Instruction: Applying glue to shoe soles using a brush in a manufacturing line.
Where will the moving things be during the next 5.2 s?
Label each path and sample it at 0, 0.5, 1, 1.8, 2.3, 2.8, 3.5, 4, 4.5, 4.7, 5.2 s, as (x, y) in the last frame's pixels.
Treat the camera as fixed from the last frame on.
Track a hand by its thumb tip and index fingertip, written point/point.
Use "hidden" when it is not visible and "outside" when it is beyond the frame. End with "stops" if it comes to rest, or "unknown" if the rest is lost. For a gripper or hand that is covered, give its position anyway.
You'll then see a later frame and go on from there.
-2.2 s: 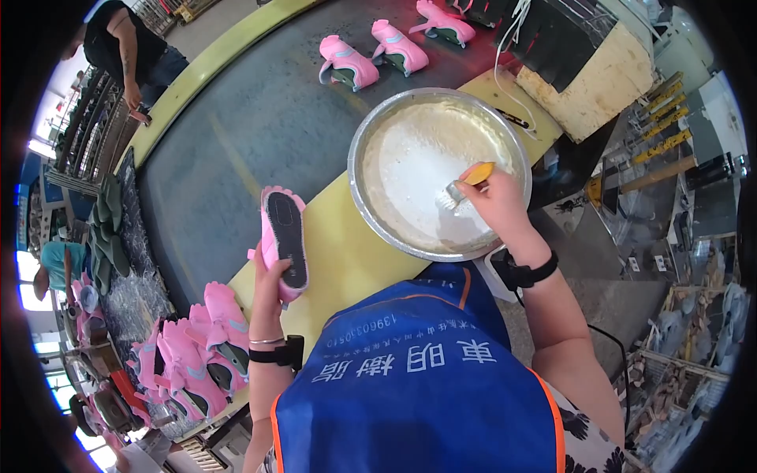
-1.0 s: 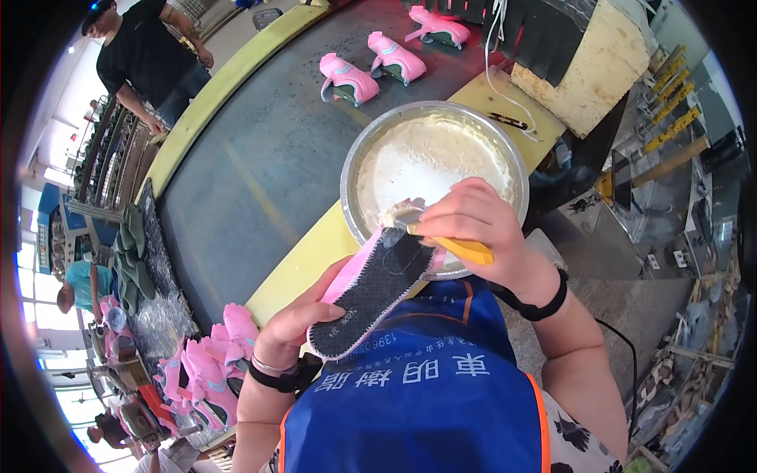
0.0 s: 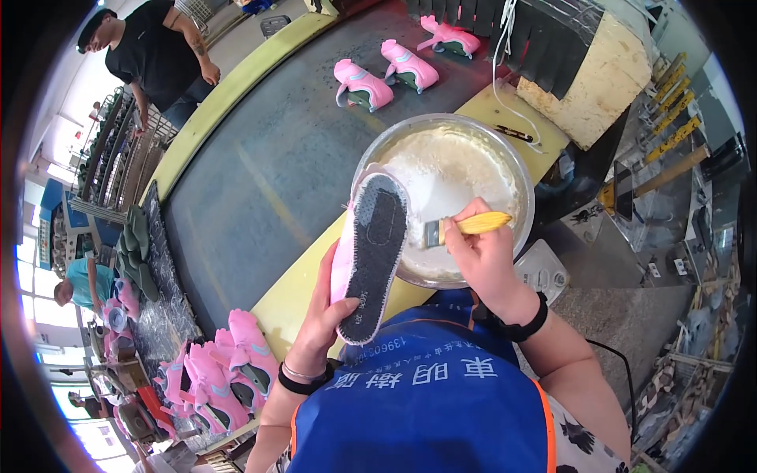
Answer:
yellow-handled glue brush: (459, 228) (436, 243) (456, 141) (554, 182) (529, 187) (465, 204) (458, 210) (460, 223) (470, 208) (456, 225) (473, 207)
pink shoe with black sole: (371, 254) (367, 252) (367, 254) (320, 126) (341, 111) stops
pink shoe with black sole: hidden hidden hidden hidden (220, 348) (267, 309) (309, 275) (362, 273) (391, 267) stops
left hand: (356, 306)/(346, 241) (352, 303)/(342, 240) (333, 295)/(341, 230) (339, 149)/(314, 138) (250, 333)/(219, 331) (296, 333)/(260, 327) (325, 307)/(298, 276) (340, 303)/(355, 263) (359, 303)/(378, 263) (359, 304)/(380, 265) (367, 313)/(369, 260)
right hand: (447, 219)/(459, 228) (423, 237)/(439, 242) (444, 143)/(452, 146) (558, 175)/(561, 179) (539, 177)/(536, 180) (470, 193)/(472, 194) (455, 211)/(462, 205) (459, 224)/(458, 213) (463, 215)/(462, 205) (451, 227)/(451, 218) (463, 203)/(473, 207)

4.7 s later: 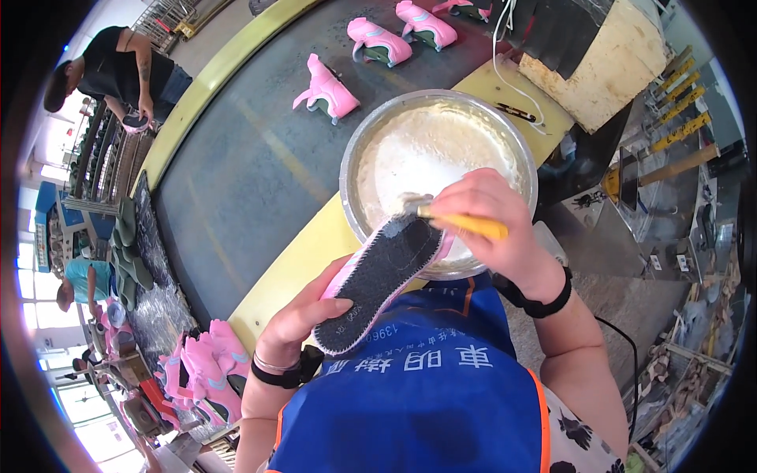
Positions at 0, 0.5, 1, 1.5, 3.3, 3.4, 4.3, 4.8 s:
yellow-handled glue brush: (452, 219) (472, 197) (476, 203) (467, 185) (563, 151) (564, 151) (554, 175) (525, 155)
pink shoe with black sole: (381, 278) (379, 272) (375, 259) (372, 259) (281, 139) (283, 136) (308, 105) (308, 105)
left hand: (346, 306)/(370, 258) (356, 312)/(358, 251) (359, 306)/(349, 247) (364, 313)/(342, 245) (284, 144)/(265, 145) (289, 143)/(268, 142) (318, 251)/(295, 232) (236, 247)/(207, 260)
right hand: (446, 220)/(447, 211) (460, 192)/(471, 196) (457, 194)/(471, 204) (452, 185)/(467, 193) (574, 146)/(565, 141) (575, 147)/(566, 142) (554, 159)/(542, 156) (520, 160)/(516, 123)

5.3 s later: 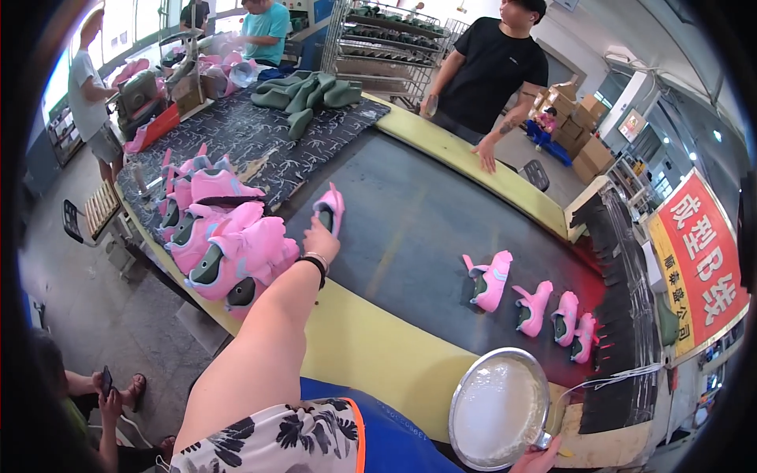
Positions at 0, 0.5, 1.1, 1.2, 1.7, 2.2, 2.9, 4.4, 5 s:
yellow-handled glue brush: (548, 442) (532, 437) (498, 425) (500, 427) (518, 447) (519, 444) (524, 436) (501, 436) (513, 431)
pink shoe with black sole: (328, 213) (377, 331) (414, 358) (431, 372) (475, 422) (484, 426) (483, 422) (469, 393) (461, 394)
left hand: (328, 239)/(312, 218) (355, 336)/(347, 329) (374, 357)/(373, 336) (385, 370)/(391, 353) (459, 409)/(456, 408) (465, 410)/(458, 416) (458, 416)/(458, 402) (443, 398)/(445, 380) (441, 398)/(445, 378)
right hand: (546, 445)/(559, 430) (543, 432)/(538, 427) (492, 424)/(500, 423) (493, 426)/(501, 424) (515, 442)/(523, 438) (513, 440)/(522, 434) (519, 427)/(522, 430) (500, 426)/(500, 432) (511, 420)/(511, 428)

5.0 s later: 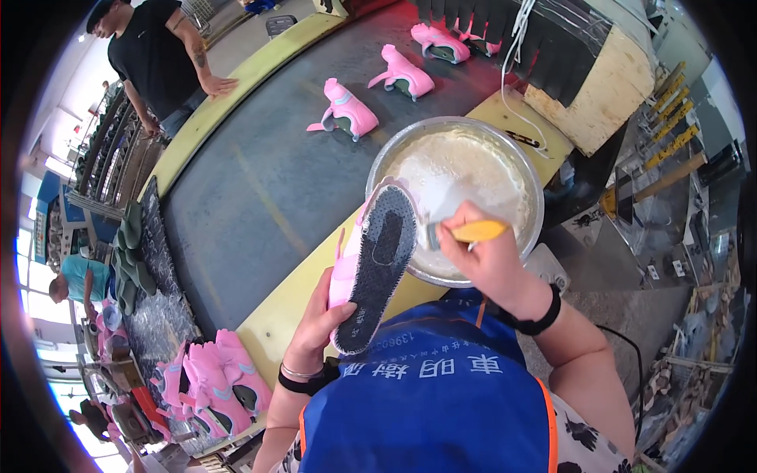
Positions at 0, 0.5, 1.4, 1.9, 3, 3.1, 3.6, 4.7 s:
yellow-handled glue brush: (459, 233) (518, 210) (527, 186) (519, 204) (488, 210) (508, 207) (490, 220) (475, 217)
pink shoe with black sole: (374, 266) (299, 189) (310, 140) stops
pink shoe with black sole: hidden hidden (215, 391) (212, 369) (311, 301) (317, 302) (384, 287) (400, 294)
left hand: (351, 306)/(357, 266) (298, 193)/(304, 194) (233, 357)/(194, 362) (220, 361)/(202, 366) (318, 331)/(285, 294) (320, 326)/(304, 292) (362, 306)/(378, 271) (374, 306)/(397, 275)
right hand: (440, 229)/(454, 233) (505, 206)/(512, 207) (526, 173)/(527, 177) (513, 197)/(516, 191) (478, 215)/(484, 207) (491, 208)/(497, 199) (482, 221)/(484, 210) (464, 226)/(466, 218)

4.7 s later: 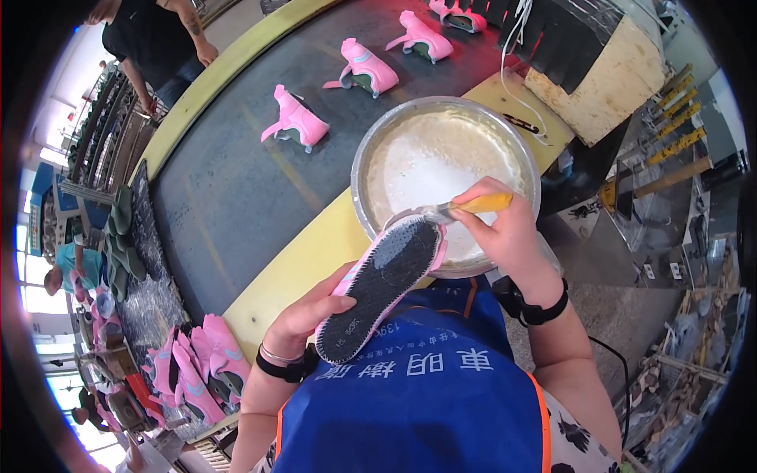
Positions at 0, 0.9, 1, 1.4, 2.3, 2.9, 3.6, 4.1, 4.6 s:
yellow-handled glue brush: (464, 207) (475, 189) (471, 191) (464, 198) (447, 230) (431, 245) (515, 173) (515, 210) (403, 236)
pink shoe with black sole: (381, 286) (387, 275) (387, 273) (384, 264) (374, 255) (365, 260) (295, 238) (262, 154) (240, 157)
left hand: (352, 300)/(380, 265) (361, 303)/(370, 249) (362, 302)/(368, 246) (367, 293)/(363, 237) (360, 282)/(364, 233) (351, 282)/(359, 238) (284, 259)/(309, 245) (284, 185)/(268, 161) (392, 267)/(415, 279)
right hand: (452, 216)/(453, 208) (459, 187)/(471, 193) (458, 187)/(469, 192) (448, 191)/(464, 202) (427, 223)/(443, 231) (410, 239)/(429, 245) (498, 167)/(504, 166) (501, 197)/(506, 186) (412, 249)/(399, 231)

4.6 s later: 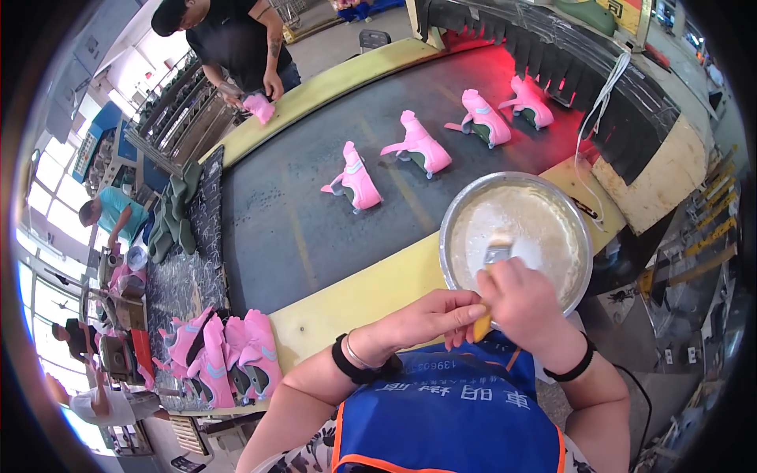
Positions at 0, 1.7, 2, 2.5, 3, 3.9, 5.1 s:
yellow-handled glue brush: (491, 284) (383, 268) (381, 267) (381, 268) (382, 267) (401, 235) (393, 239)
left hand: (479, 306)/(489, 322) (394, 288)/(401, 297) (393, 287)/(399, 296) (395, 289)/(399, 298) (396, 292)/(400, 280) (440, 266)/(438, 257) (424, 271)/(429, 273)

